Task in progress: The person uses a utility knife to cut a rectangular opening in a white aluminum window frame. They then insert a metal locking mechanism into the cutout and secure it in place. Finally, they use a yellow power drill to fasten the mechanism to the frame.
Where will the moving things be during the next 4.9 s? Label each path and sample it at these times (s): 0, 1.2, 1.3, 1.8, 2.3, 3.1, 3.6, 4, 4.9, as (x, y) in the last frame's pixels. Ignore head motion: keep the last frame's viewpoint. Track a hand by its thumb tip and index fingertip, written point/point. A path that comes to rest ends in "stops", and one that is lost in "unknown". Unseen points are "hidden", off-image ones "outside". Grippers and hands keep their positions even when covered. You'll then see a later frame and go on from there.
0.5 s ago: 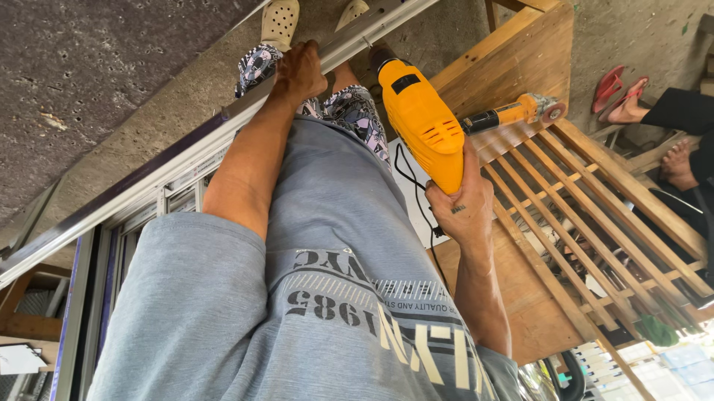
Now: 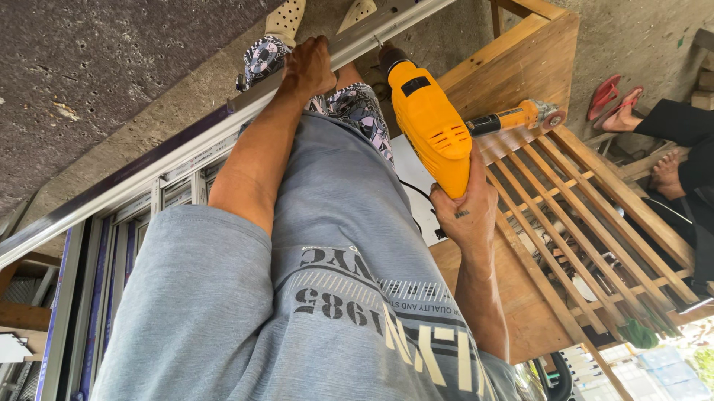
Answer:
yellow power drill: (431, 123) (429, 126) (428, 124) (429, 123) (429, 124) (426, 125) (420, 121) (416, 118) (420, 128)
white aluminum window frame: (234, 120) (240, 120) (240, 120) (241, 118) (237, 121) (241, 121) (245, 121) (253, 123) (257, 126)
left hand: (322, 73)/(317, 50) (331, 78)/(320, 49) (326, 78)/(321, 50) (327, 73)/(322, 48) (322, 75)/(318, 51) (327, 75)/(322, 56) (337, 78)/(327, 50) (344, 82)/(333, 56) (343, 81)/(335, 55)
right hand: (441, 188)/(469, 137) (440, 189)/(463, 140) (440, 187)/(464, 138) (441, 189)/(465, 140) (445, 192)/(469, 140) (442, 193)/(465, 140) (443, 182)/(456, 129) (442, 179)/(453, 124) (436, 188)/(454, 143)

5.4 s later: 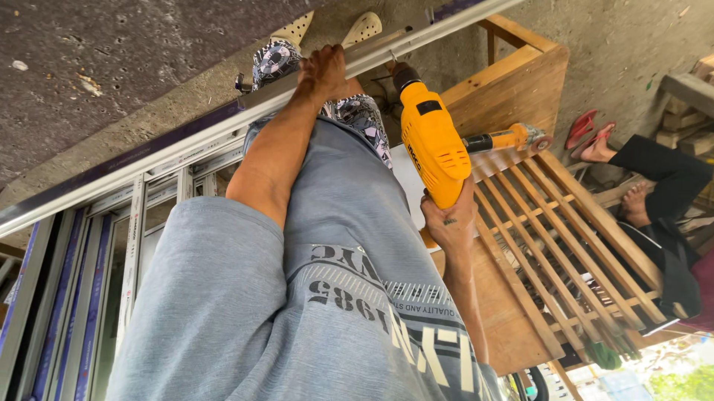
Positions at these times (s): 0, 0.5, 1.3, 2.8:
yellow power drill: (433, 138) (429, 137) (424, 135) (451, 182)
white aluminum window frame: (248, 113) (243, 109) (239, 107) outside
left hand: (341, 84)/(335, 55) (339, 80)/(334, 54) (342, 92)/(333, 55) outside
right hand: (429, 195)/(453, 167) (433, 193)/(458, 152) (432, 195)/(454, 151) (431, 208)/(431, 191)

